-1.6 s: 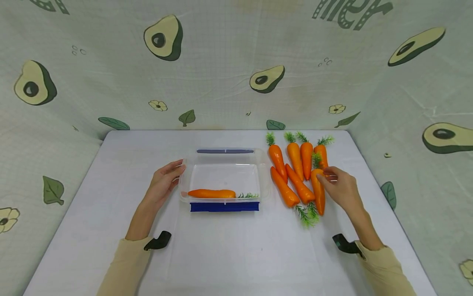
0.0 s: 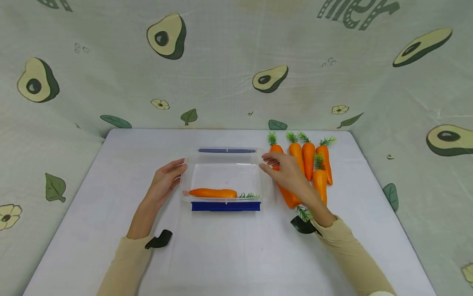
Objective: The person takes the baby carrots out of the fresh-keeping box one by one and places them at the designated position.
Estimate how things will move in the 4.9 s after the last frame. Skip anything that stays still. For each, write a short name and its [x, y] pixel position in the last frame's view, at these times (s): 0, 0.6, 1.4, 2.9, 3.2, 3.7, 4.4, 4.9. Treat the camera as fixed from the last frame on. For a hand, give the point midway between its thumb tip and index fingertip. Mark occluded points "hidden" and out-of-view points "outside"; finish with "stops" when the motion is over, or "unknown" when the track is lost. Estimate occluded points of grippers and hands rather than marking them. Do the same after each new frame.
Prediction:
orange toy carrot with green leaves: [217, 193] [217, 193] [217, 193] [224, 181] [228, 169] [239, 150] [276, 140] [301, 144]
right hand: [263, 163] [238, 172] [223, 189] [230, 185] [234, 175] [246, 155] [283, 146] [310, 151]

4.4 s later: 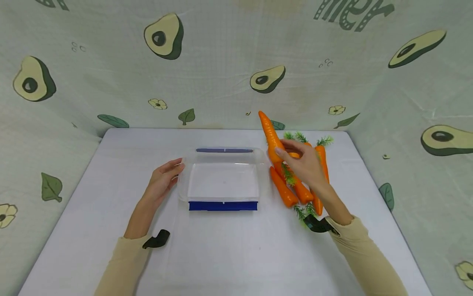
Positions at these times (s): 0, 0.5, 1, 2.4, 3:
orange toy carrot with green leaves: [273, 140] [298, 144] [319, 151] [335, 179] [334, 180]
right hand: [280, 146] [307, 151] [328, 160] [345, 186] [344, 187]

